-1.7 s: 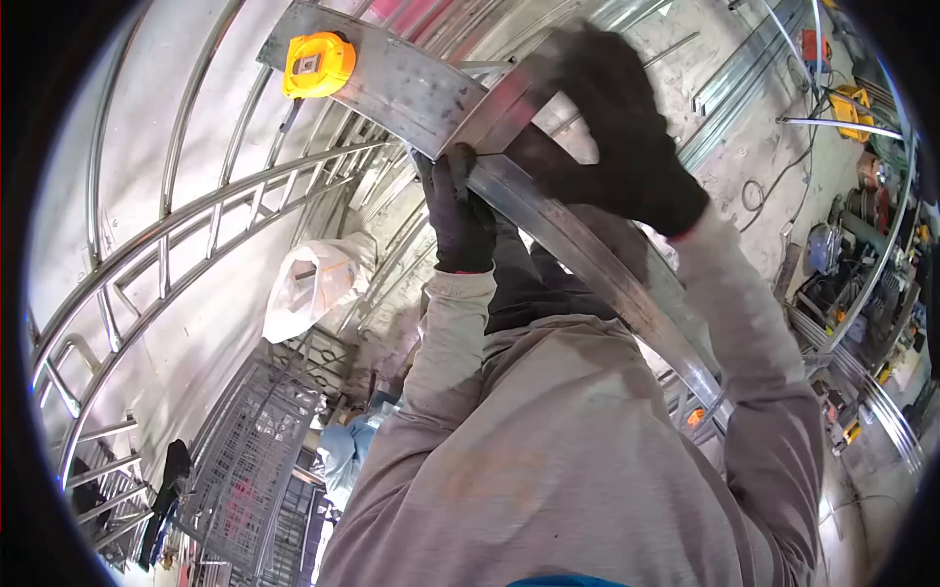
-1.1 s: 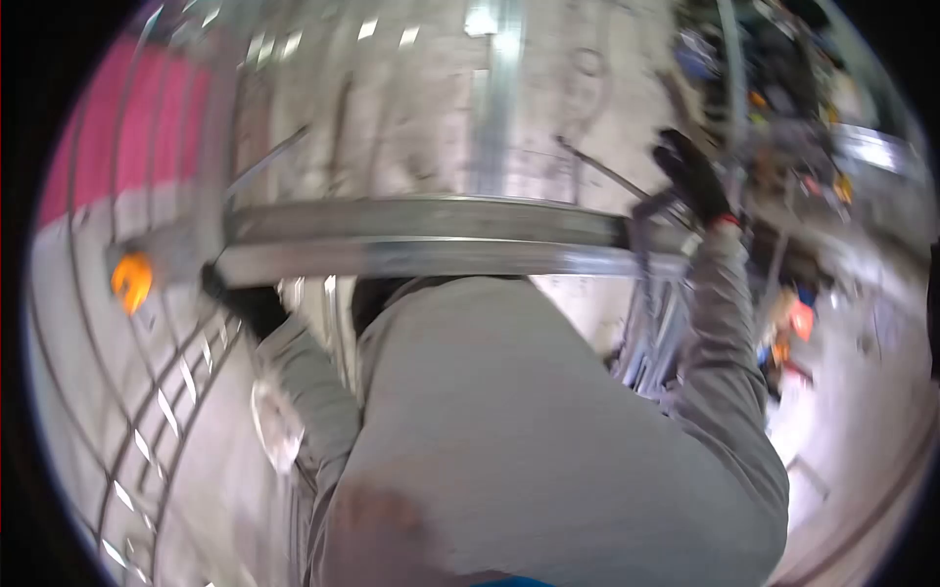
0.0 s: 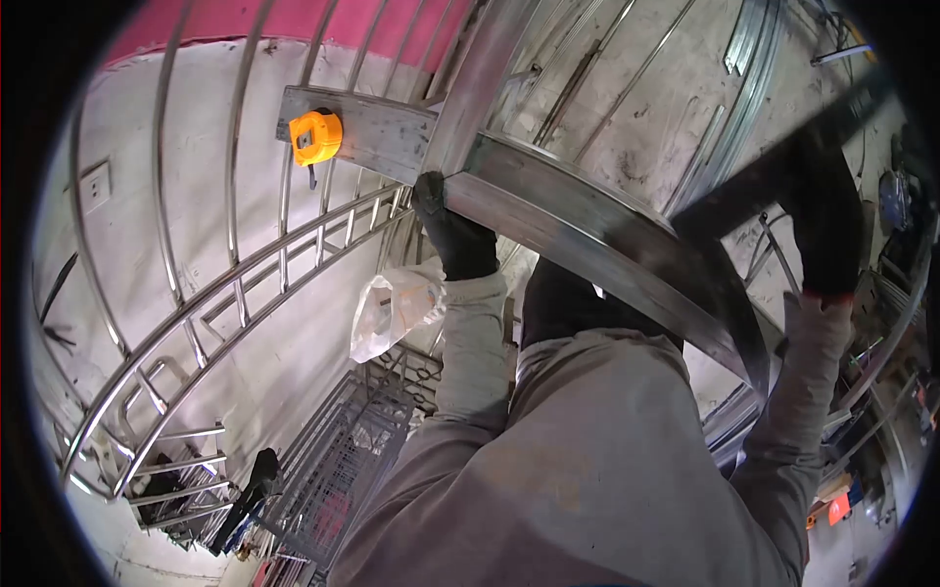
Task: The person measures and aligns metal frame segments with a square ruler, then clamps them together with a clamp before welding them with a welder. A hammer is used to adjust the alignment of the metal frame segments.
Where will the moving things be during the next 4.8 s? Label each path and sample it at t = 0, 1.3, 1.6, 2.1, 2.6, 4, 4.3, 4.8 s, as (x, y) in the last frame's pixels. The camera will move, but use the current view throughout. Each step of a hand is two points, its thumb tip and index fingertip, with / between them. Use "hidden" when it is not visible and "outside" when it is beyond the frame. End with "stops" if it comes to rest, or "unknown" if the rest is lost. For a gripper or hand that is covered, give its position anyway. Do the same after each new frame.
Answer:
black L-shaped square ruler: (702, 227) (503, 164) (500, 163) (510, 164) (773, 299) (769, 376) stops
left hand: (416, 182)/(430, 171) (446, 190)/(448, 180) (446, 194)/(447, 184) (444, 189)/(453, 180) (438, 157)/(442, 140) (423, 170)/(428, 156) (430, 173)/(428, 159) (427, 176)/(425, 166)
right hand: (798, 172)/(802, 132) (549, 35)/(552, 52) (555, 29)/(550, 44) (597, 39)/(583, 50) (842, 290)/(845, 272) (634, 303)/(642, 212) (486, 194)/(408, 138) (478, 202)/(410, 138)

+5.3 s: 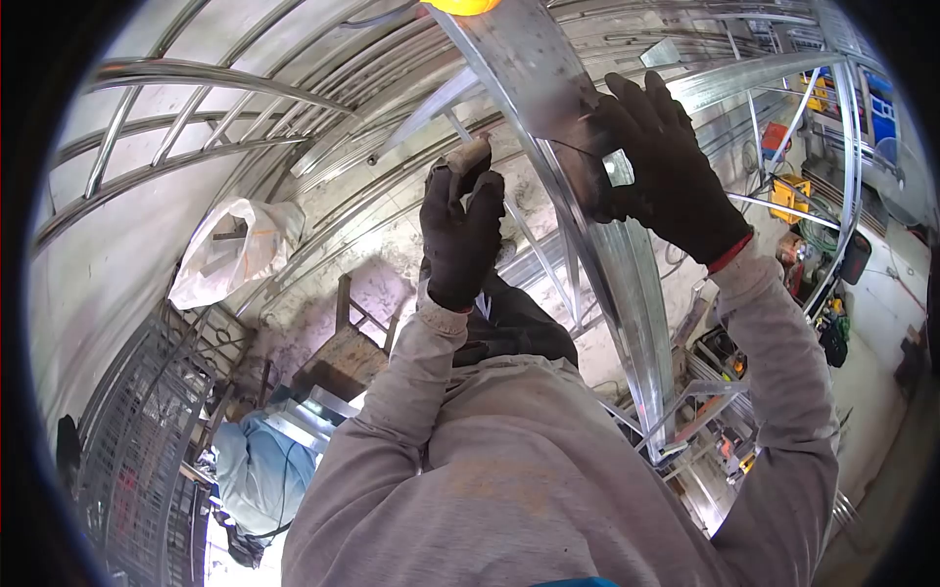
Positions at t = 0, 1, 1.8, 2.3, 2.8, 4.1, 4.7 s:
black L-shaped square ruler: (696, 387) (696, 387) (696, 387) (696, 387) hidden (674, 235) (608, 173)
small tan-edged block: (468, 157) (522, 140) (571, 107) hidden hidden hidden hidden
left hand: (493, 180)/(482, 154) (557, 177)/(542, 139) (581, 136)/(568, 104) (568, 149)/(537, 124) (516, 120)/(509, 107) (525, 131)/(530, 133) (532, 143)/(529, 122)
right hand: (591, 201)/(602, 102) (602, 187)/(609, 98) (604, 180)/(609, 101) (602, 187)/(611, 103) (752, 305)/(775, 276) (754, 205)/(738, 194) (703, 140)/(685, 137)

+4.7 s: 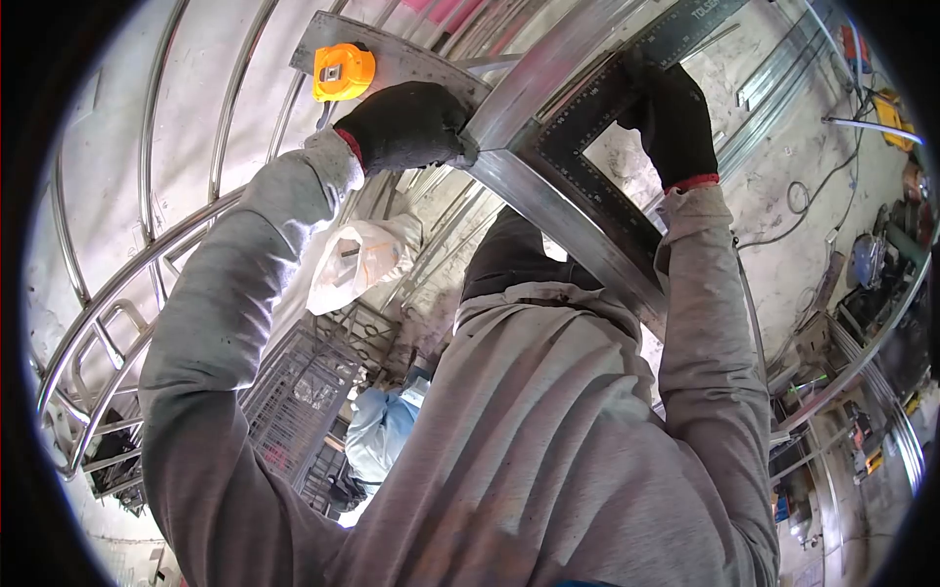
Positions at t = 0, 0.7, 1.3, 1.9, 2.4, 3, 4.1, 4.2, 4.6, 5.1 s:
black L-shaped square ruler: (554, 147) (539, 147) (545, 145) (543, 147) (541, 147) (742, 284) (772, 351) (771, 354) (777, 380) (765, 398)
left hand: (450, 160)/(453, 139) (457, 156)/(456, 134) (467, 159)/(454, 146) (460, 159)/(452, 143) (457, 161)/(451, 144) (433, 126)/(413, 131) (420, 121)/(411, 126) (428, 123)/(420, 130) stops
right hand: (638, 63)/(623, 69) (624, 55)/(608, 65) (623, 57)/(617, 66) (623, 56)/(619, 69) (618, 63)/(612, 74) (819, 266)/(802, 257) (808, 349)/(802, 340) (807, 354)/(801, 345) (810, 377)/(804, 368) (800, 391)/(799, 382)

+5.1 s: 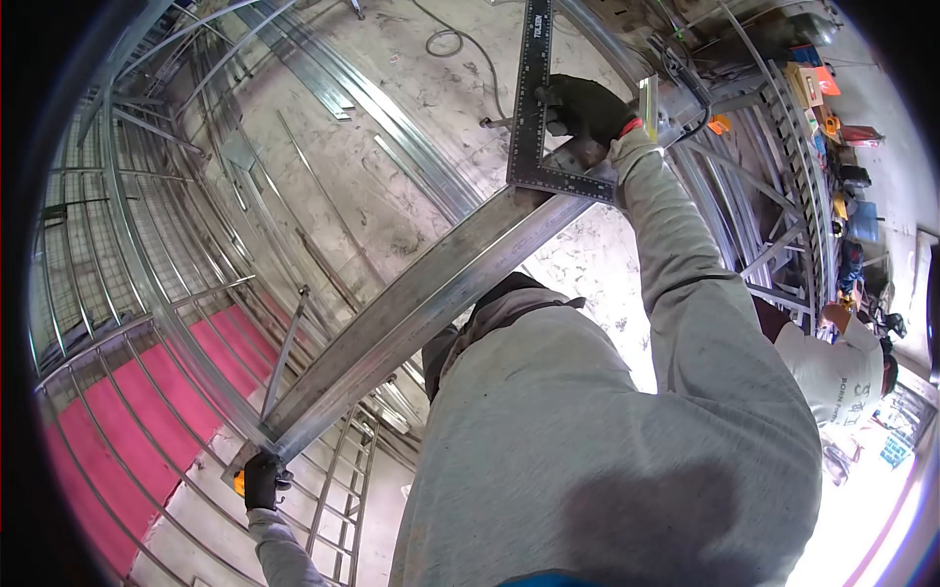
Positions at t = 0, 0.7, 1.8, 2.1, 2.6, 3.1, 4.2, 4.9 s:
welding electrode holder with cable: (681, 76) (681, 66) (825, 316) (853, 423) (724, 434) (234, 331) (226, 427) (222, 424)
right hand: (541, 88)/(534, 91) (641, 53)/(642, 40) (798, 327)/(798, 321) (833, 435)/(841, 422) unknown

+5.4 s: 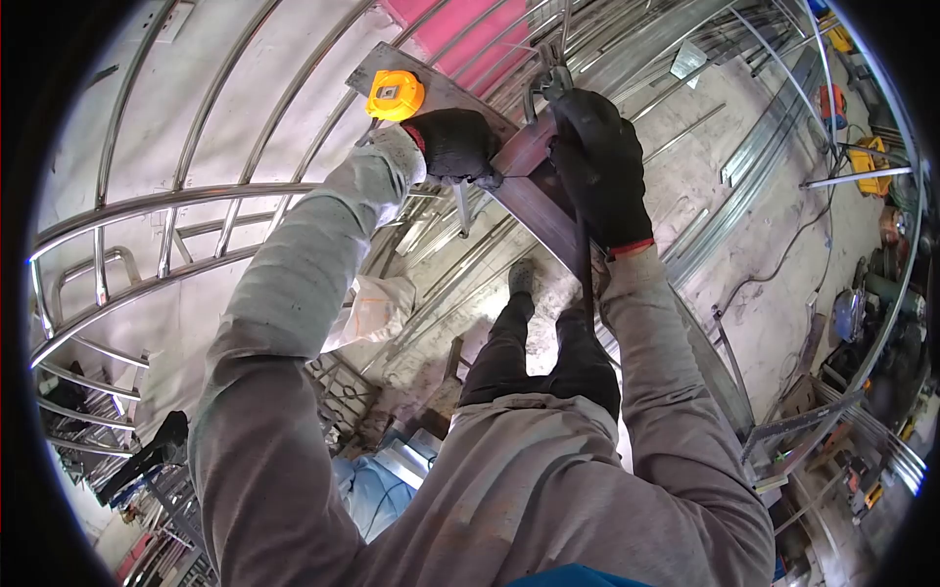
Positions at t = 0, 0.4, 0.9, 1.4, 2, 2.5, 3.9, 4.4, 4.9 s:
welding electrode holder with cable: (557, 91) (549, 98) (553, 106) (546, 105) (522, 101) (531, 90) (438, 180) (443, 170) (450, 166)
left hand: (497, 180)/(466, 175) (491, 178)/(465, 172) (497, 181)/(471, 170) (499, 180)/(468, 176) (499, 184)/(468, 176) (505, 159)/(522, 155) (489, 191)/(456, 172) (482, 175)/(478, 173) (489, 181)/(467, 170)
right hand: (566, 141)/(563, 96) (549, 162)/(543, 125) (555, 160)/(577, 132) (536, 178)/(538, 146) (542, 150)/(532, 117) (528, 157)/(521, 137) (532, 165)/(493, 134) (547, 160)/(518, 128) (511, 185)/(489, 139)

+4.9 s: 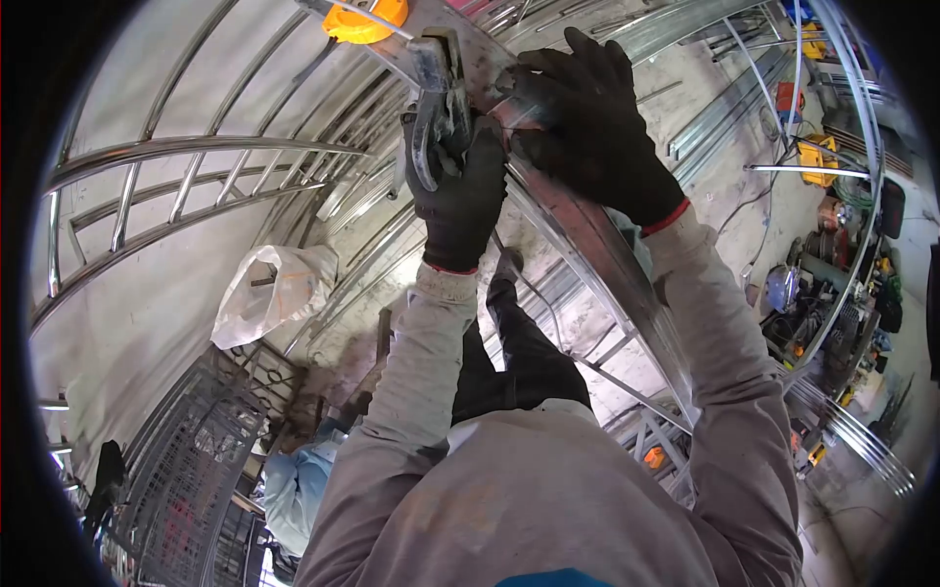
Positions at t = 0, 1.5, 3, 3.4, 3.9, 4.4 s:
welding electrode holder with cable: (439, 106) (337, 343) (368, 329) (364, 331) (367, 335) (373, 330)
small tan-edged block: hidden (374, 379) (383, 390) (381, 393) (383, 396) (389, 387)
left hand: (492, 131)/(464, 113) (328, 404)/(380, 397) (351, 384)/(389, 388) (350, 384)/(389, 387) (352, 383)/(390, 385) (358, 380)/(399, 381)

